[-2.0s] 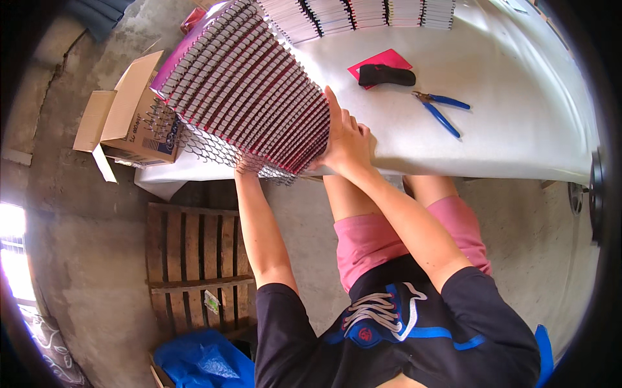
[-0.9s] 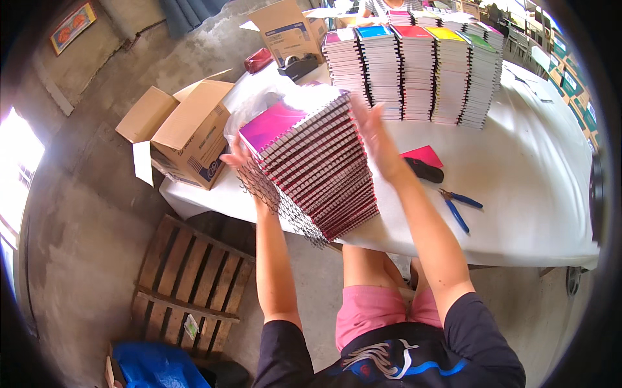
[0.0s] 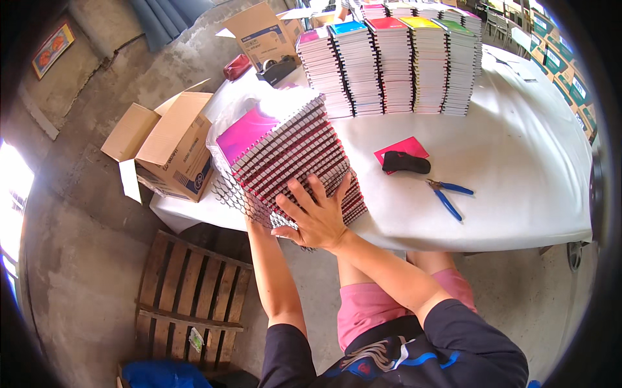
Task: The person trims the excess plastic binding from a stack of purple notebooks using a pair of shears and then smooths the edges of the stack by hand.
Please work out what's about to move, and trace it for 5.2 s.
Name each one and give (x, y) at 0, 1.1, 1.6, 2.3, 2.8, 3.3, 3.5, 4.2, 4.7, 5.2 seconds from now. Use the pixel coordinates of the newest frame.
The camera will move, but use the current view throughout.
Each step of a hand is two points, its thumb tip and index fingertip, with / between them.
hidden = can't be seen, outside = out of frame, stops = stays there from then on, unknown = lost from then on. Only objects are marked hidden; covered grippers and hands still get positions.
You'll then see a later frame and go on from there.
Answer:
stack of purple spiral notebooks: (290, 163) (312, 201) stops
blue-handled shears: (446, 194) (422, 220) (345, 250) (347, 248) (338, 243) (346, 248) (342, 241) (341, 243) (335, 242) (332, 241)
left hand: (216, 172)/(249, 148) (315, 236)/(311, 236) (317, 241)/(313, 234) (315, 241)/(316, 238) (314, 245)/(313, 240) (298, 252)/(304, 246) (296, 243)/(305, 239) (307, 240)/(308, 235) stops
right hand: (275, 234)/(274, 192) (411, 225)/(415, 204) (347, 256)/(346, 236) (349, 253)/(352, 241) (345, 251)/(342, 235) (354, 255)/(351, 239) (350, 251)/(347, 231) (351, 252)/(349, 238) (341, 249)/(339, 230) (340, 247)/(338, 231)

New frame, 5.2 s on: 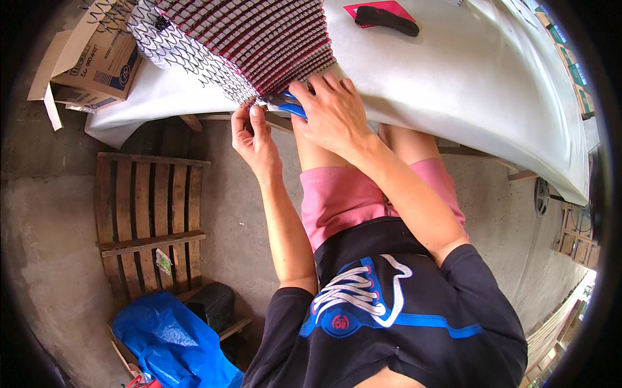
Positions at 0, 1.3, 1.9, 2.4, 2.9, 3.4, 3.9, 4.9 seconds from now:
blue-handled shears: (289, 103) (293, 95) (281, 102) (304, 88) (298, 91) (290, 95) (285, 90) (284, 90)
bunch of black coil offcuts: (248, 124) (239, 123) (250, 124) (247, 120) (229, 114) (234, 114) (232, 120) (229, 116)
left hand: (251, 107)/(254, 100) (240, 105)/(242, 95) (243, 106)/(249, 98) (225, 109)/(235, 92) (235, 91)/(238, 87) (238, 92)/(241, 86) (237, 96)/(241, 90) (238, 95)/(236, 87)
right hand: (300, 111)/(296, 89) (306, 108)/(304, 79) (294, 110)/(297, 93) (309, 100)/(308, 67) (307, 103)/(305, 69) (303, 102)/(301, 85) (293, 99)/(292, 74) (297, 98)/(292, 76)

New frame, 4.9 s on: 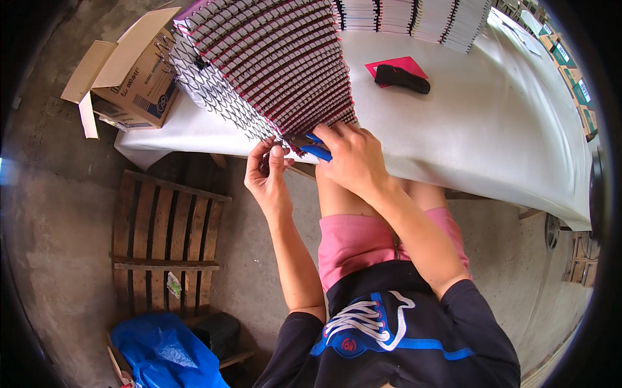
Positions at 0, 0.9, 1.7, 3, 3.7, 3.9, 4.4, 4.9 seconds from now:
blue-handled shears: (313, 145) (312, 142) (310, 138) (304, 128) (310, 131) (321, 140) (409, 147) (409, 143)
bunch of black coil offcuts: (264, 164) (263, 159) (257, 158) (247, 156) (252, 160) (247, 169) (197, 57) hidden
left hand: (274, 147)/(271, 139) (274, 142)/(266, 132) (270, 137)/(258, 127) (257, 143)/(242, 126) (269, 149)/(255, 131) (261, 163)/(248, 148) (203, 48)/(196, 46) (154, 45)/(183, 29)
right hand: (323, 153)/(320, 134) (317, 148)/(319, 131) (321, 144)/(320, 129) (314, 141)/(314, 112) (314, 138)/(318, 123) (322, 148)/(318, 125) (409, 154)/(412, 133) (411, 152)/(412, 127)

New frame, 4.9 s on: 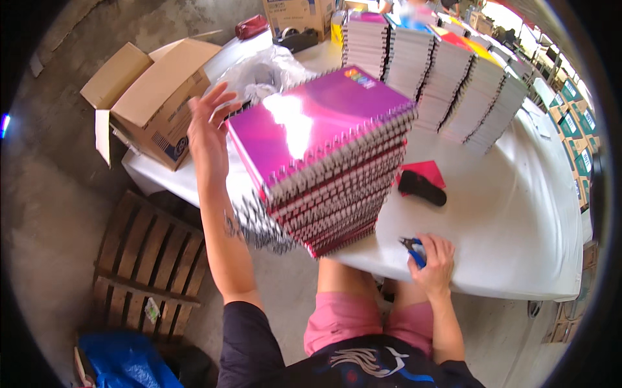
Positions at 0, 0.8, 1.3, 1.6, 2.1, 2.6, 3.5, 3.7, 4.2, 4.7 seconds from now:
blue-handled shears: (414, 250) (341, 245) (330, 248) (332, 243) (339, 244) (328, 241) (329, 243) (339, 243) (325, 240) (330, 240)
bunch of black coil offcuts: hidden hidden hidden hidden hidden hidden (284, 242) (271, 240) (261, 242) (261, 241)
left hand: (190, 101)/(224, 87) (270, 230)/(277, 221) (278, 231)/(282, 219) (277, 228)/(278, 218) (278, 232)/(276, 216) (281, 235)/(276, 219) (265, 241)/(274, 225) (258, 237)/(266, 219) (270, 221)/(271, 208) (270, 225)/(271, 211)
right hand: (414, 257)/(421, 237) (341, 259)/(350, 228) (335, 253)/(340, 238) (342, 250)/(340, 235) (339, 254)/(347, 229) (336, 244)/(341, 233) (335, 251)/(339, 233) (337, 254)/(347, 229) (328, 248)/(338, 227) (331, 249)/(341, 233)

